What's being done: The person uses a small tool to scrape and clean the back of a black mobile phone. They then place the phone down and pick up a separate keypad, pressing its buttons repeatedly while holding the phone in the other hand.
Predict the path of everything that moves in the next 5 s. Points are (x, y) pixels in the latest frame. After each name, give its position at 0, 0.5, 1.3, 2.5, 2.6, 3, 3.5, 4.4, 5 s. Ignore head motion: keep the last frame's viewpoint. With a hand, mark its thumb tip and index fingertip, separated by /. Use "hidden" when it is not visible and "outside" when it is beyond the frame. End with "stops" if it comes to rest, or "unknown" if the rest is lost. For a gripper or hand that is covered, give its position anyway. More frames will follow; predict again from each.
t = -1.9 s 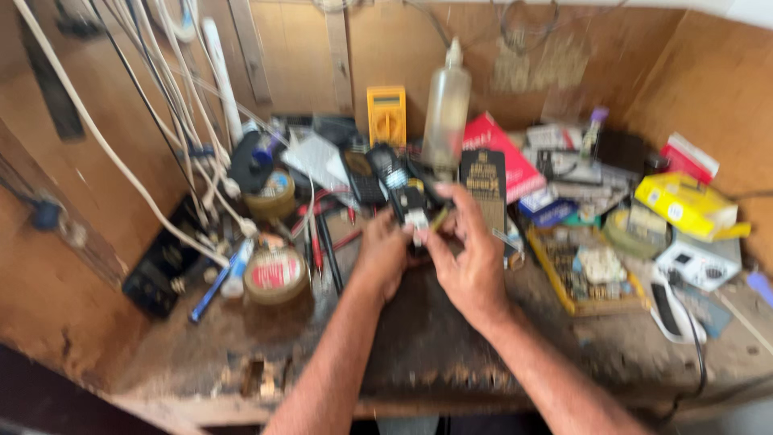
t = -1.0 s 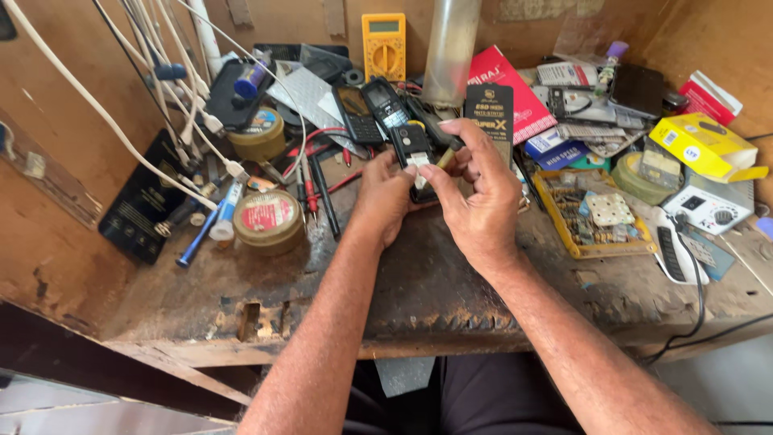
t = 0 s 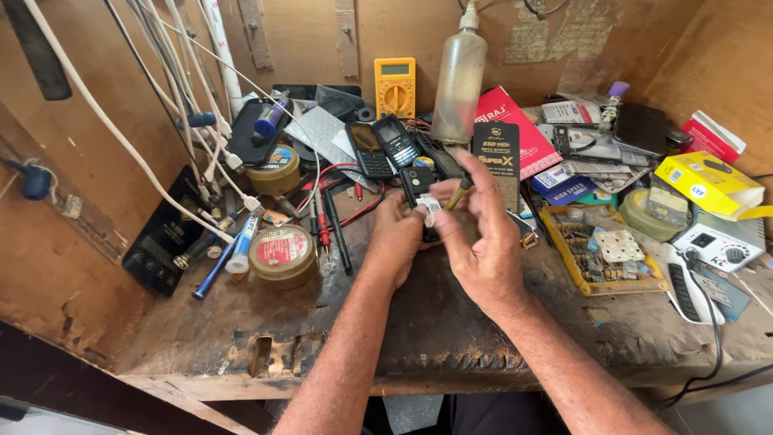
black mobile phone with open back: (422, 201) (426, 200) (427, 205) (426, 204) (428, 205) (425, 193) (417, 170) (415, 176) (416, 177)
small yellow screwdriver: (453, 199) (454, 202) (457, 200) (459, 201) (456, 205) (451, 186) (443, 168) (449, 178) (443, 189)
left hand: (421, 210)/(425, 193) (426, 209)/(428, 197) (425, 210)/(426, 197) (424, 212)/(430, 196) (426, 215)/(431, 196) (421, 197)/(422, 182) (416, 179)/(417, 160) (415, 188)/(410, 171) (416, 191)/(414, 174)
right hand: (436, 216)/(460, 160) (438, 213)/(460, 165) (450, 209)/(466, 160) (450, 213)/(471, 161) (434, 219)/(463, 167) (447, 195)/(460, 148) (429, 181)/(447, 141) (442, 192)/(465, 137) (428, 198)/(451, 155)

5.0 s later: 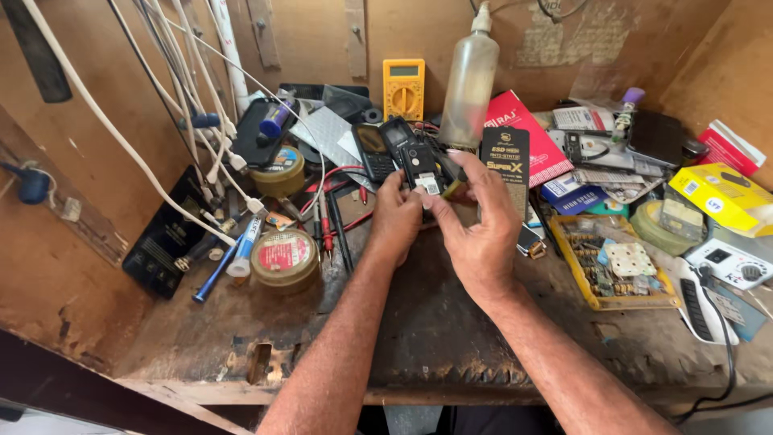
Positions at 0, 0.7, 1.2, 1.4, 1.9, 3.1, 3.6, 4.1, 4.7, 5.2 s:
black mobile phone with open back: (422, 174) (421, 185) (417, 168) (416, 174) (430, 179) (412, 193) (410, 196) (411, 197) (414, 198) (419, 200)
small yellow screwdriver: (451, 190) (486, 179) (474, 211) (475, 213) (476, 217) (494, 193) (481, 193) (474, 195) (468, 202) (470, 205)
left hand: (422, 189)/(419, 172) (418, 188)/(413, 177) (430, 178)/(403, 164) (436, 177)/(394, 149) (454, 187)/(407, 143) (427, 206)/(410, 179) (423, 207)/(407, 181) (425, 209)/(407, 182) (426, 213)/(410, 181) (430, 213)/(415, 178)
right hand: (433, 199)/(460, 154) (477, 187)/(521, 128) (453, 203)/(466, 215) (455, 206)/(456, 199) (458, 213)/(467, 217) (478, 199)/(482, 186) (472, 197)/(507, 150) (460, 204)/(489, 157) (455, 209)/(470, 160) (455, 214)/(474, 167)

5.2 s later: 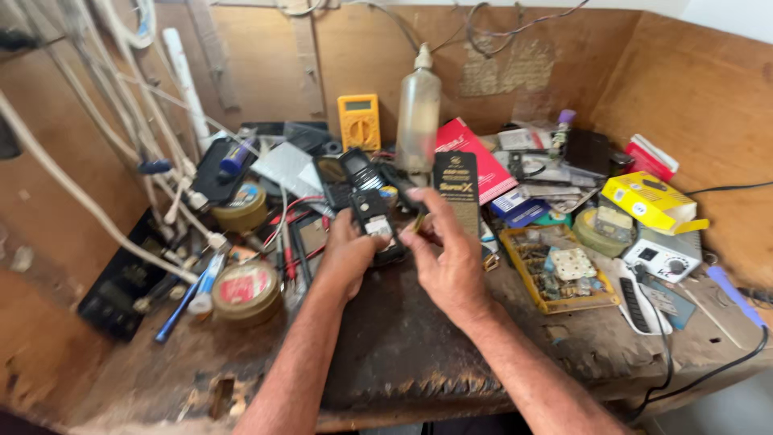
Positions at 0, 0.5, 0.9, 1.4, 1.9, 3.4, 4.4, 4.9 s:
small yellow screwdriver: (415, 226) (409, 226) (412, 222) (415, 220) (418, 216) (410, 210) (418, 214) (424, 214)
right hand: (404, 236)/(415, 192) (398, 237)/(409, 191) (398, 230)/(413, 185) (402, 227)/(415, 185) (405, 225)/(417, 181) (402, 217)/(408, 175) (408, 220)/(420, 185) (426, 219)/(440, 167)

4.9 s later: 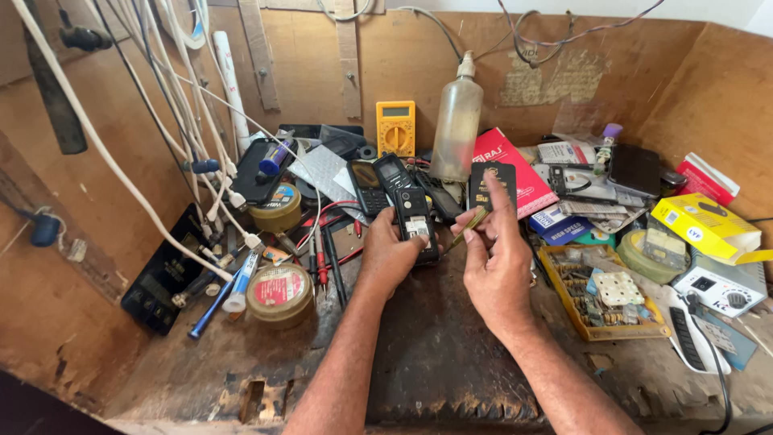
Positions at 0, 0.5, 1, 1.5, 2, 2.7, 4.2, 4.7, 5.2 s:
black mobile phone with open back: (415, 225) (409, 225) (400, 219) (402, 220) (408, 225) (404, 224) (425, 247) stops
left hand: (425, 237)/(417, 214) (420, 233)/(412, 215) (415, 229)/(405, 214) (417, 232)/(402, 222) (421, 237)/(396, 224) (417, 236)/(392, 207) (432, 252)/(423, 226) stops
right hand: (469, 232)/(490, 178) (472, 235)/(501, 192) (452, 246)/(449, 247) (445, 250)/(445, 248) (442, 251)/(447, 255) (454, 248)/(455, 254) (446, 232)/(474, 188) (453, 237)/(470, 188) (442, 233)/(463, 191)

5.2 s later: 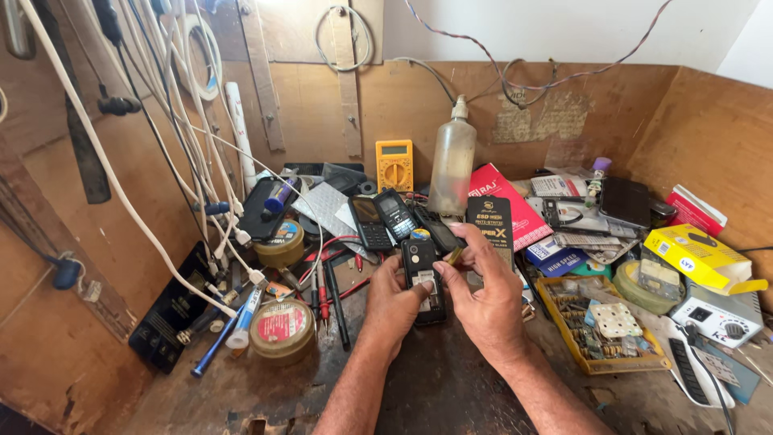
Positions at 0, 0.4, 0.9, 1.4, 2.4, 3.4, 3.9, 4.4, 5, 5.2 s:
black mobile phone with open back: (423, 280) (422, 278) (422, 279) (421, 280) (422, 278) (424, 278) (422, 279) (421, 276) (434, 249) (416, 250)
small yellow screwdriver: (451, 259) (457, 253) (457, 249) (453, 257) (455, 251) (453, 250) (455, 250) (484, 250) (486, 257) (487, 261)
left hand: (430, 284)/(421, 259) (429, 282)/(422, 258) (428, 283)/(424, 260) (428, 283)/(423, 260) (429, 281)/(424, 258) (430, 282)/(424, 259) (430, 281)/(423, 259) (428, 280)/(421, 254) (423, 271)/(423, 253) (418, 257)/(413, 242)
right hand: (438, 265)/(457, 225) (441, 261)/(465, 217) (445, 252)/(464, 210) (454, 252)/(466, 208) (456, 244)/(466, 206) (447, 247)/(459, 207) (455, 250)/(469, 206) (483, 253)/(498, 209) (485, 261)/(500, 217) (479, 265)/(502, 217)

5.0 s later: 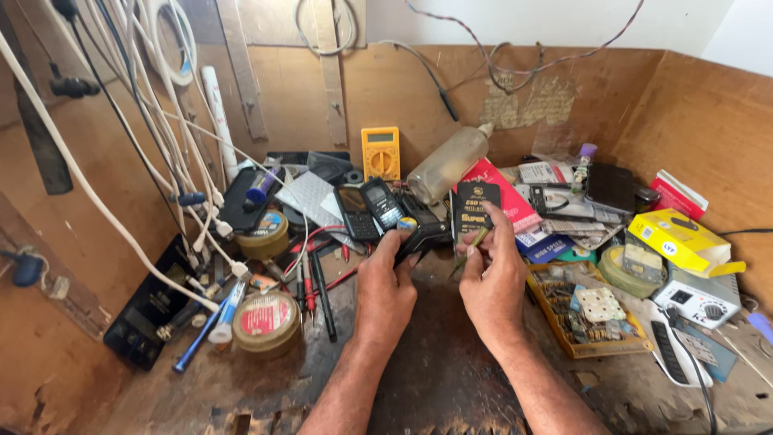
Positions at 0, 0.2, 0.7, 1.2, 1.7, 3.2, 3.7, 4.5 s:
black mobile phone with open back: (419, 238) (401, 239) (406, 258) stops
small yellow screwdriver: (472, 245) (474, 249) (455, 237) (423, 233) (422, 230) (416, 238) (421, 238) (417, 234)
left hand: (408, 261)/(408, 242) (402, 246)/(397, 231) (417, 278)/(414, 239) stops
right hand: (471, 249)/(486, 204) (465, 253)/(488, 204) (450, 237)/(482, 193) (414, 243)/(436, 195) (406, 238)/(432, 195) (410, 249)/(421, 202) (411, 248)/(433, 201) (401, 245)/(423, 198)

